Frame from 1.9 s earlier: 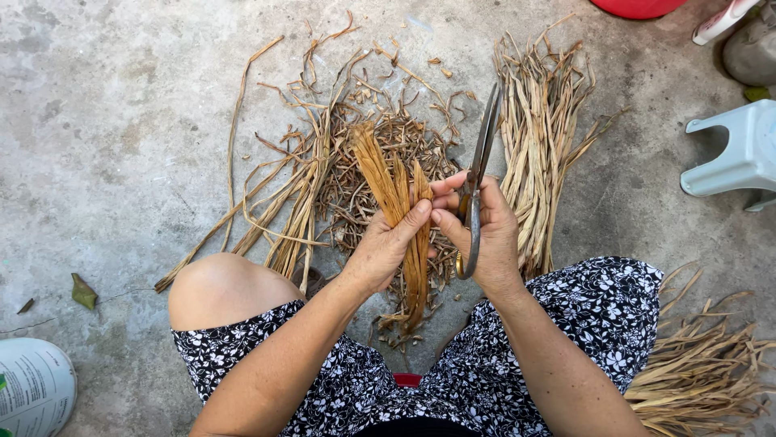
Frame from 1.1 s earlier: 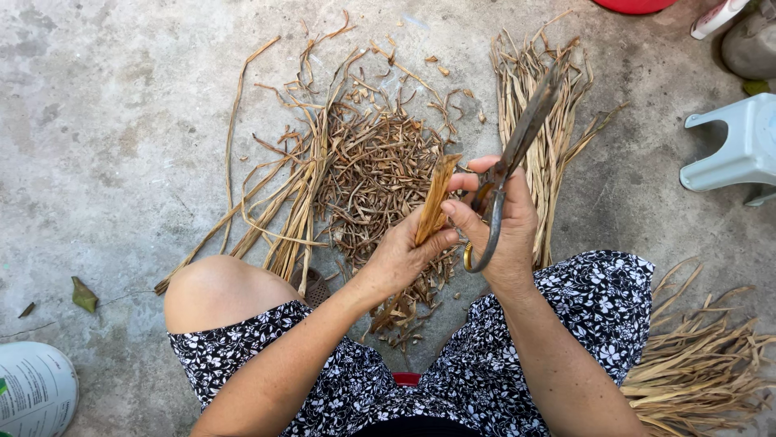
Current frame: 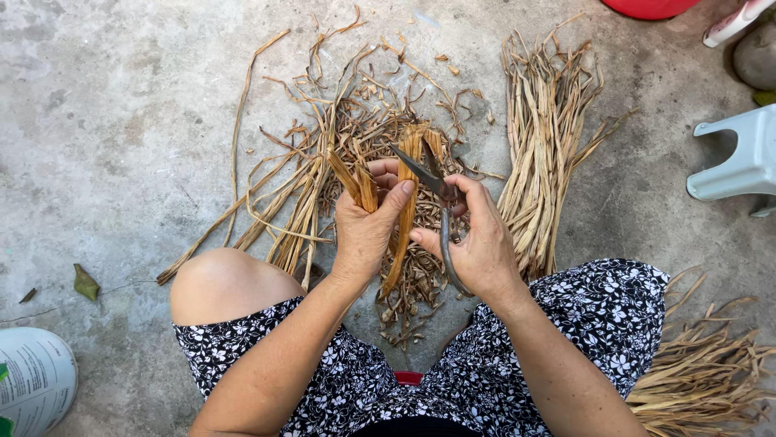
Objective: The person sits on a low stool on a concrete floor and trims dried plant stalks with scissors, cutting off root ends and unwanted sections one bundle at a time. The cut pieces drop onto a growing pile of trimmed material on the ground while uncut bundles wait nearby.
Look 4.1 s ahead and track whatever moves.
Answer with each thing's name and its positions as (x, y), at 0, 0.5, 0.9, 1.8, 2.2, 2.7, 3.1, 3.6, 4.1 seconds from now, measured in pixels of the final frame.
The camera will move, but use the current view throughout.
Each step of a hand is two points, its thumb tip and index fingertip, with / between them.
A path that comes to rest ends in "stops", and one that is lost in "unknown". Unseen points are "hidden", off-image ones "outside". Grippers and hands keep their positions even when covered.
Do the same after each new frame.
large metal scissors: (444, 197) (440, 198) (447, 194) (453, 193) (491, 188) (521, 178) (501, 187) (441, 197) (438, 202)
bunch of dried stalks: (390, 212) (395, 214) (399, 215) (409, 223) (423, 213) (435, 215) (420, 229) (395, 214) (403, 221)
left hand: (411, 186)/(403, 169) (418, 198)/(405, 168) (419, 199)/(416, 180) (423, 205)/(440, 197) (437, 220)/(430, 196) (438, 220)/(449, 189) (435, 219)/(441, 214) (398, 186)/(409, 180) (408, 190)/(420, 185)
right hand: (412, 238)/(449, 178) (406, 241)/(446, 181) (422, 223)/(439, 194) (431, 217)/(446, 180) (447, 213)/(474, 176) (466, 205)/(492, 169) (455, 210)/(482, 175) (408, 234)/(444, 181) (409, 230)/(431, 195)

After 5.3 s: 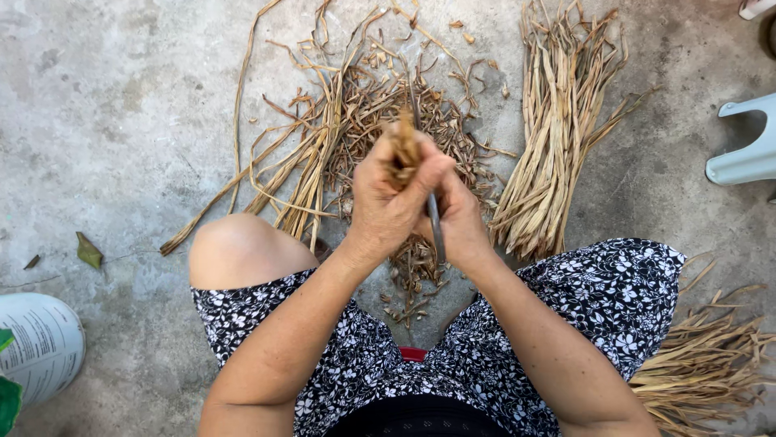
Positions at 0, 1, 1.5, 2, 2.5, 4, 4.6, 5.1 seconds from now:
large metal scissors: (430, 200) (411, 268) (419, 254) (474, 186) (474, 178) (462, 177) (464, 174) (387, 204)
bunch of dried stalks: (404, 164) (345, 173) (324, 171) (365, 153) (363, 166) (371, 185) (384, 204) (336, 153)
left hand: (451, 161)/(431, 148) (317, 102)/(339, 85) (325, 111)/(339, 100) (382, 165)/(393, 157) (367, 170)/(399, 194) (378, 187)/(394, 223) (385, 209)/(391, 246) (326, 151)/(359, 165)
right hand: (404, 205)/(416, 162) (405, 287)/(394, 270) (432, 273)/(413, 252) (453, 216)/(457, 175) (460, 214)/(457, 193) (447, 199)/(444, 195) (450, 192)/(447, 191) (360, 250)/(372, 205)

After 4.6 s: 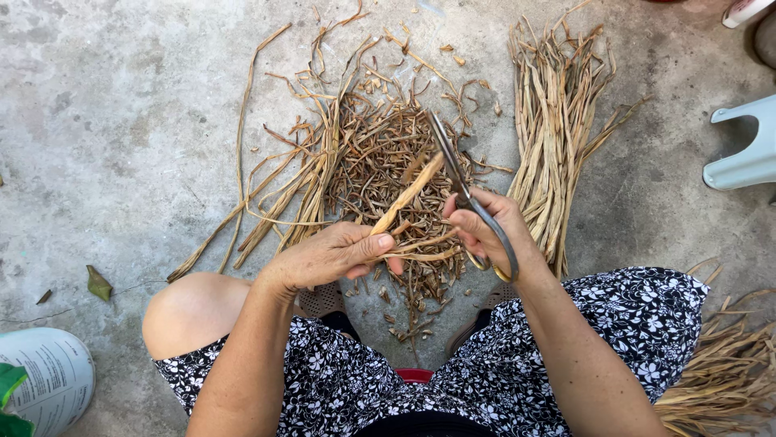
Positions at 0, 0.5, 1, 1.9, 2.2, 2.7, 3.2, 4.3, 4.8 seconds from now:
large metal scissors: (464, 197) (389, 230) (612, 194) (738, 226) (748, 251) (749, 252) (761, 256) (632, 143) (626, 135)
bunch of dried stalks: (386, 231) (336, 184) (517, 215) (504, 101) (533, 176) (525, 184) hidden hidden hidden
left hand: (387, 237)/(395, 272) (326, 185)/(359, 195) (465, 304)/(480, 272) (532, 102)/(521, 55) (517, 211)/(505, 177) (508, 237)/(498, 208) (454, 230)/(454, 215) (319, 228)/(299, 222) (305, 207)/(299, 203)
right hand: (451, 215)/(448, 213) (363, 278)/(374, 231) (557, 168)/(559, 158) (684, 242)/(696, 224) (689, 266)/(702, 245) (695, 271)/(703, 248) (744, 256)/(735, 234) (601, 163)/(606, 152) (594, 167)/(597, 157)

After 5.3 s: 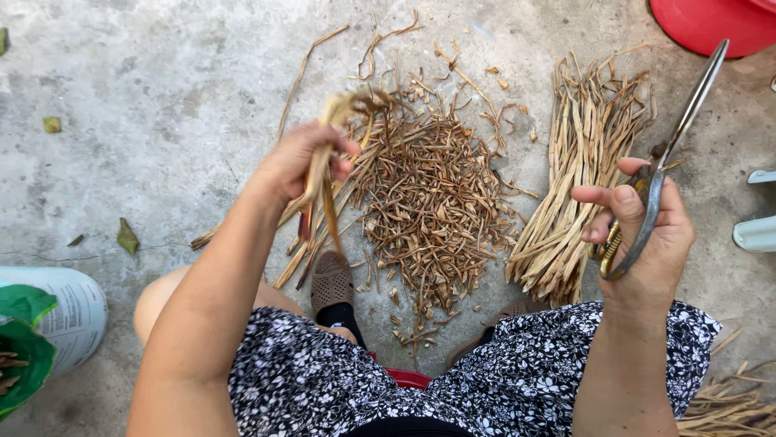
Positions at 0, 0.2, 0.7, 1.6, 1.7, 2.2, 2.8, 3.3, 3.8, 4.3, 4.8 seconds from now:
large metal scissors: (655, 168) (623, 160) (501, 176) (577, 166) (556, 170) (532, 178) (532, 181) (535, 186) (575, 182) (577, 183) (542, 182)
bunch of dried stalks: (323, 158) (333, 166) (389, 190) (506, 214) (502, 207) (490, 211) (469, 223) (472, 231) (458, 235) (482, 255) (459, 239)
left hand: (337, 140)/(340, 134) (343, 144)/(356, 128) (376, 137)/(398, 131) (497, 234)/(498, 173) (501, 239)/(514, 197) (475, 235)/(491, 228) (465, 234)/(480, 227) (460, 240)/(470, 249) (460, 237)/(448, 232) (462, 264)/(469, 254) (475, 235)/(490, 215)
right hand: (621, 189)/(623, 172) (594, 182)/(594, 165) (454, 222)/(500, 161) (516, 203)/(539, 160) (501, 211)/(524, 165) (489, 211)/(516, 171) (489, 216)/(515, 177) (486, 229)/(506, 179) (530, 199)/(560, 170) (521, 206)/(554, 176) (498, 211)/(524, 174)

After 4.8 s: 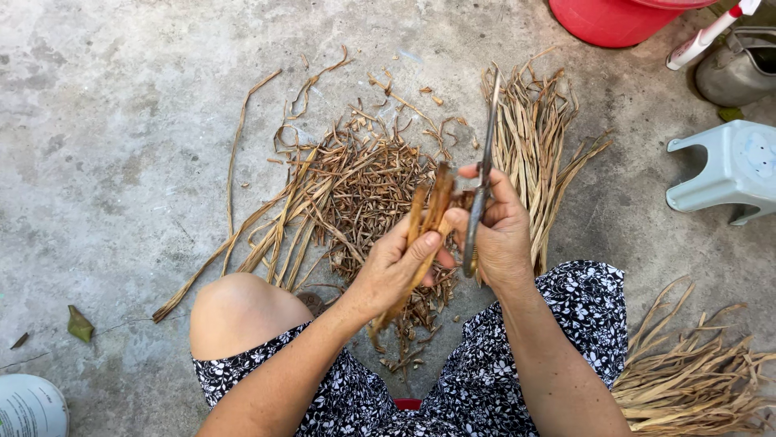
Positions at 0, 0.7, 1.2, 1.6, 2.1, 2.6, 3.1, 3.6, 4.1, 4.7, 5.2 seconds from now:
large metal scissors: (484, 176) (484, 175) (431, 219) (427, 214) (468, 197) (485, 189) (496, 179) (432, 217) (434, 213) (492, 191) (480, 197)
bunch of dried stalks: (418, 243) (404, 240) (380, 222) (384, 222) (403, 237) (419, 234) (418, 253) (385, 228) (374, 227) (399, 252) (388, 242)
left hand: (435, 236)/(446, 215) (417, 229)/(425, 219) (387, 206)/(390, 196) (392, 208)/(397, 200) (413, 227)/(420, 212) (436, 244)/(433, 199) (427, 237)/(439, 234) (393, 207)/(395, 198) (400, 214)/(389, 209) (417, 231)/(427, 229) (411, 228)/(416, 223)
right hand: (451, 209)/(467, 171) (449, 207)/(466, 167) (405, 256)/(425, 198) (408, 248)/(418, 205) (432, 224)/(451, 191) (445, 214)/(466, 183) (458, 208)/(468, 179) (402, 245)/(423, 199) (412, 243)/(418, 204) (450, 226)/(462, 187) (450, 219)/(458, 186)

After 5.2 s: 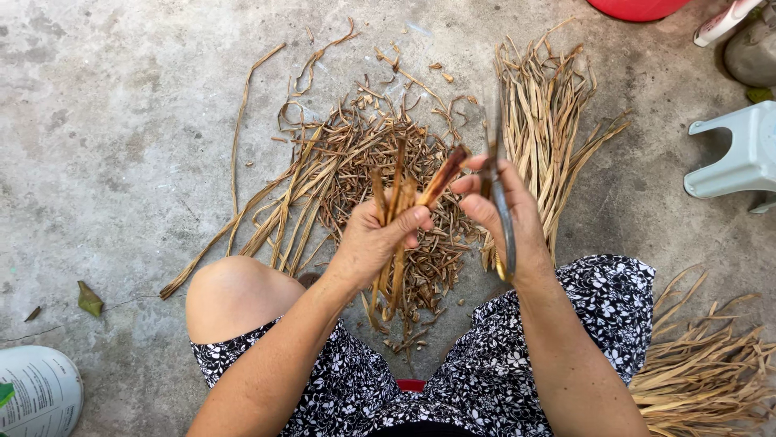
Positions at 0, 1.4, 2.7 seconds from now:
left hand: (421, 211)/(427, 205) (430, 226)/(424, 204) (415, 201)/(426, 193)
right hand: (463, 201)/(472, 167) (456, 211)/(479, 174) (449, 209)/(465, 181)

